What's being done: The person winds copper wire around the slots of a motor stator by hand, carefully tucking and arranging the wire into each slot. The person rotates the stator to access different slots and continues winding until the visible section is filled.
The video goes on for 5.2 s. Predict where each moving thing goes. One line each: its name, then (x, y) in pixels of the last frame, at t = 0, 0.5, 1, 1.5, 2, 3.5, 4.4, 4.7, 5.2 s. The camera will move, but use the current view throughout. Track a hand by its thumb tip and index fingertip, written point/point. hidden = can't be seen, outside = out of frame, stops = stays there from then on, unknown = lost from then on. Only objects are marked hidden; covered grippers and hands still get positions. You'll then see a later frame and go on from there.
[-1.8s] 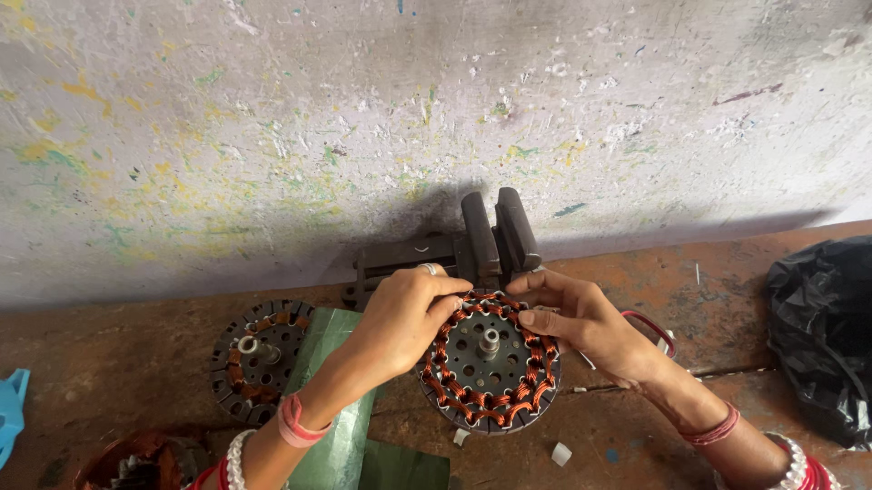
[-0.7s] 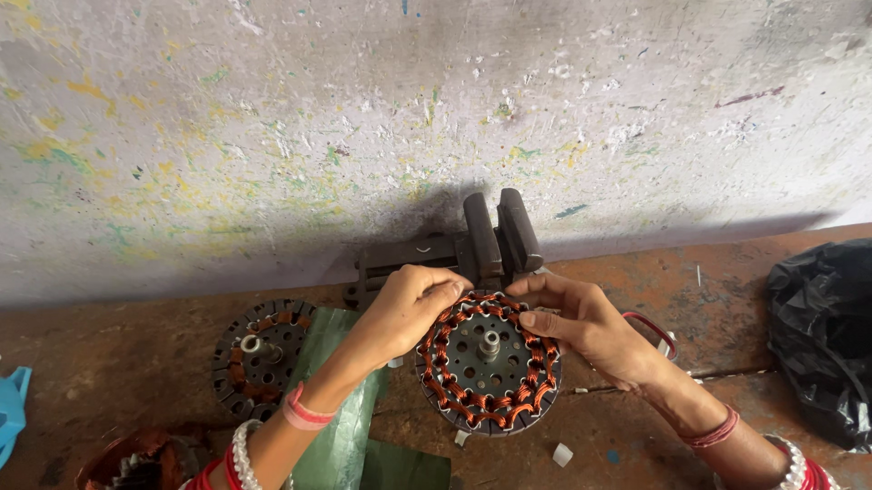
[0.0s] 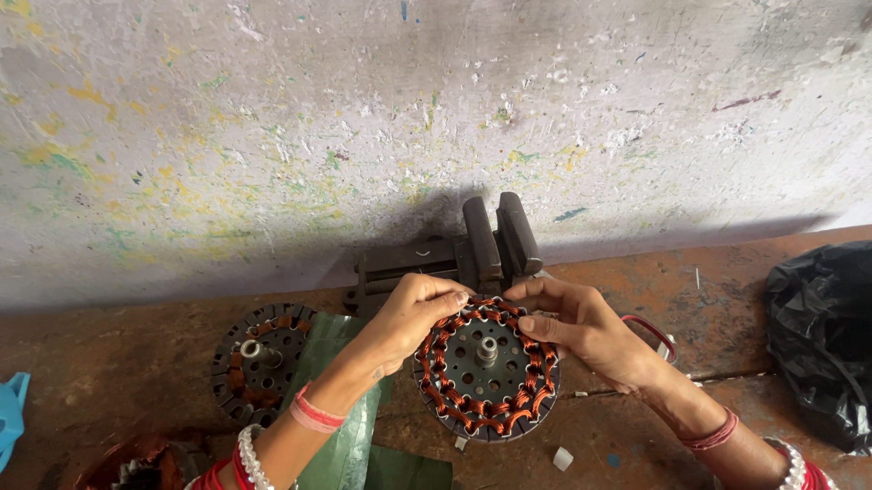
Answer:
right hand: (524, 323)/(508, 299) (523, 317)/(504, 299) (526, 310)/(510, 299) (526, 307)/(511, 287) (522, 325)/(504, 295) (516, 340)/(503, 295) (514, 334)/(501, 297) stops

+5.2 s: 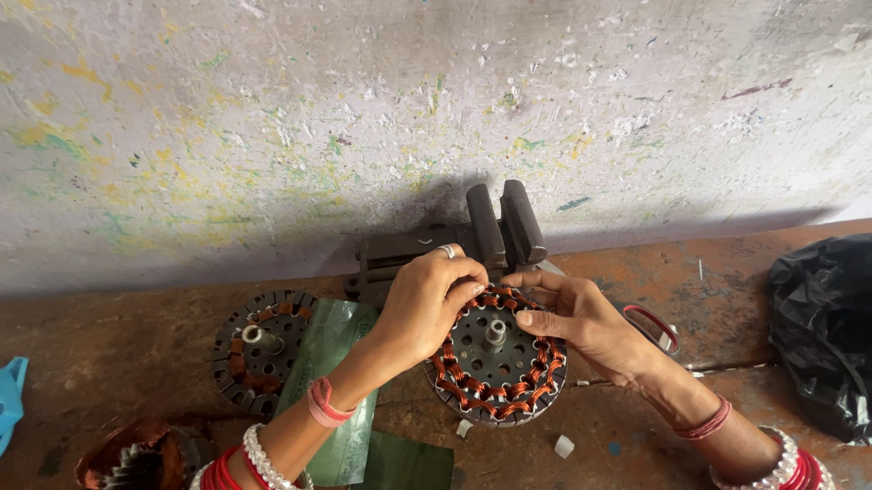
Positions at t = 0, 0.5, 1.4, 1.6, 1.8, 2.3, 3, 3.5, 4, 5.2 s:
left hand: (480, 286)/(480, 283) (461, 297)/(462, 285) (473, 286)/(469, 284) (471, 289)/(469, 285) (479, 279)/(477, 278) (486, 287)/(487, 286) (483, 282)/(488, 289) (479, 279)/(473, 282) (478, 278)/(487, 277) (480, 287)/(482, 281)
right hand: (522, 316)/(503, 288) (530, 336)/(500, 292) (523, 325)/(502, 289) (524, 325)/(501, 288) (520, 331)/(497, 292) (523, 320)/(504, 292) (524, 318)/(504, 292) (524, 317)/(503, 292) (523, 332)/(499, 290) (522, 321)/(505, 296)

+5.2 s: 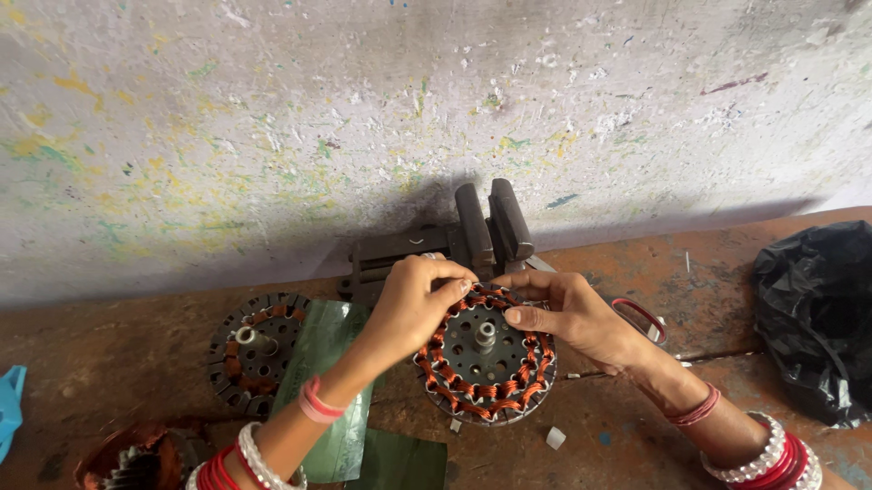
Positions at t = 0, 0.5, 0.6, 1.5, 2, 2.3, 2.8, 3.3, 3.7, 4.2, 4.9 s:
left hand: (468, 284)/(470, 279) (469, 286)/(477, 291) (468, 287)/(477, 290) (473, 290)/(470, 290) (473, 280)/(474, 283) (474, 269)/(454, 305) (475, 288)/(467, 316) (471, 277)/(464, 307) (460, 295)/(470, 293) (464, 295)/(470, 301) (468, 303)/(476, 289)
right hand: (509, 317)/(493, 293) (510, 308)/(493, 290) (510, 307)/(494, 291) (513, 315)/(495, 288) (516, 311)/(496, 287) (516, 317)/(494, 291) (515, 317)/(494, 293) (517, 317)/(497, 293) (517, 316)/(494, 293) (518, 330)/(489, 301) (520, 299)/(508, 292)

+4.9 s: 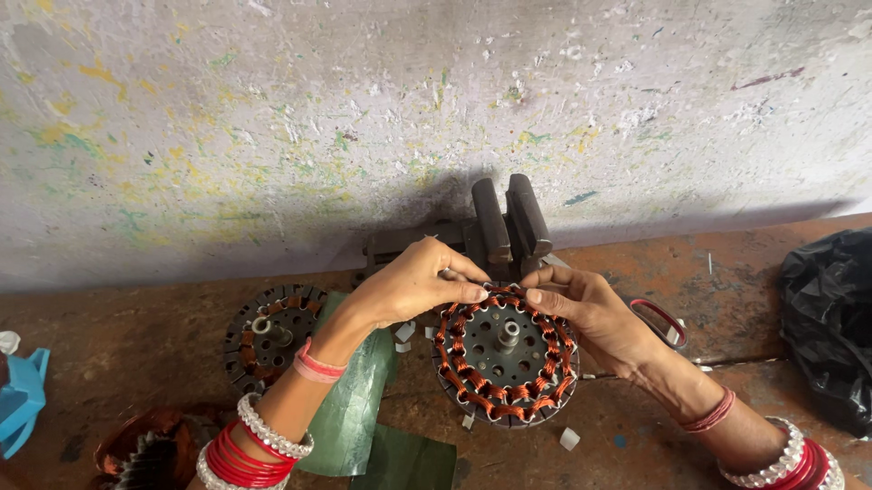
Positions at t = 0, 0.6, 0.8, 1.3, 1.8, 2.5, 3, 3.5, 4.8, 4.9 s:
left hand: (481, 298)/(489, 285) (476, 282)/(492, 282) (476, 287)/(479, 284) (480, 289)/(489, 291) (477, 282)/(481, 284) (486, 288)/(486, 284) (480, 276)/(473, 286) (479, 282)/(485, 282) (473, 287)/(464, 291) (475, 287)/(468, 284)
right hand: (534, 296)/(522, 288) (531, 295)/(516, 288) (530, 300)/(517, 289) (540, 297)/(506, 292) (535, 323)/(504, 290) (525, 320)/(502, 290) (528, 319)/(500, 290) (527, 309)/(506, 288) stops

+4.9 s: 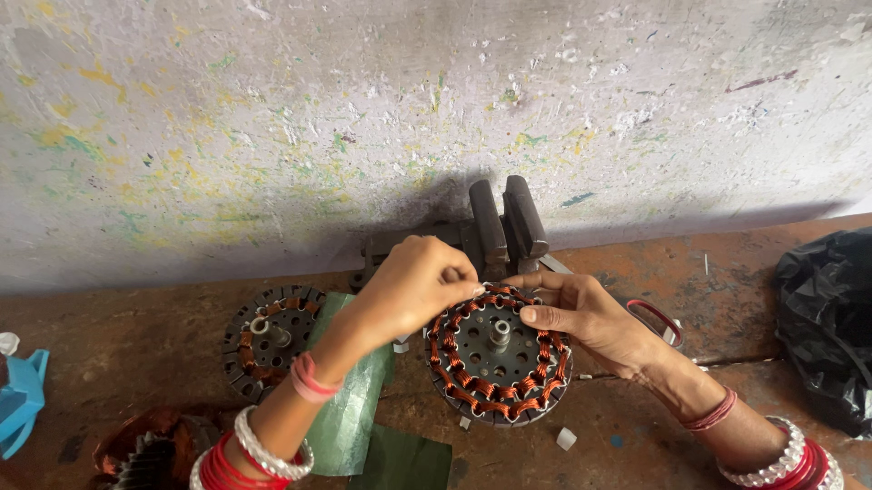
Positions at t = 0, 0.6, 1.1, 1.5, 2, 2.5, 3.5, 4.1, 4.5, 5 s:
left hand: (476, 289)/(470, 286) (482, 288)/(488, 286) (473, 292)/(482, 285) (474, 301)/(486, 291) (463, 304)/(475, 286) (471, 299)/(473, 288) (476, 278)/(473, 295) (472, 291)/(484, 289) (475, 276)/(481, 288) (480, 284)/(488, 293)

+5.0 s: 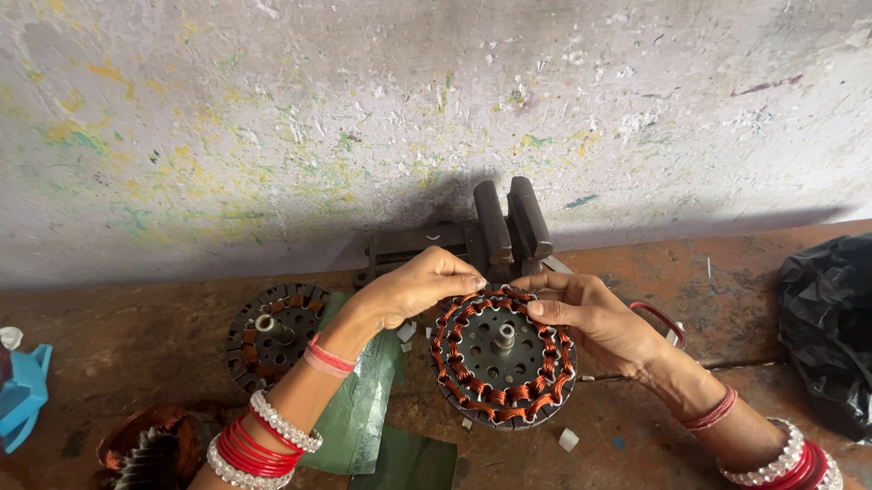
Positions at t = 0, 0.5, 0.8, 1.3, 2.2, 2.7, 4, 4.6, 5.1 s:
left hand: (482, 284)/(490, 293) (497, 294)/(499, 289) (498, 286)/(500, 279) (477, 283)/(479, 279) (473, 292)/(480, 291) (481, 296)/(483, 289) (484, 292)/(494, 292) (467, 302)/(475, 303) (469, 297)/(476, 294)
right hand: (529, 309)/(512, 292) (530, 311)/(512, 294) (530, 309)/(511, 295) (538, 324)/(510, 283) (541, 323)/(510, 287) (533, 333)/(502, 291) (537, 329)/(505, 292) (544, 340)/(503, 286) (539, 315)/(513, 287)

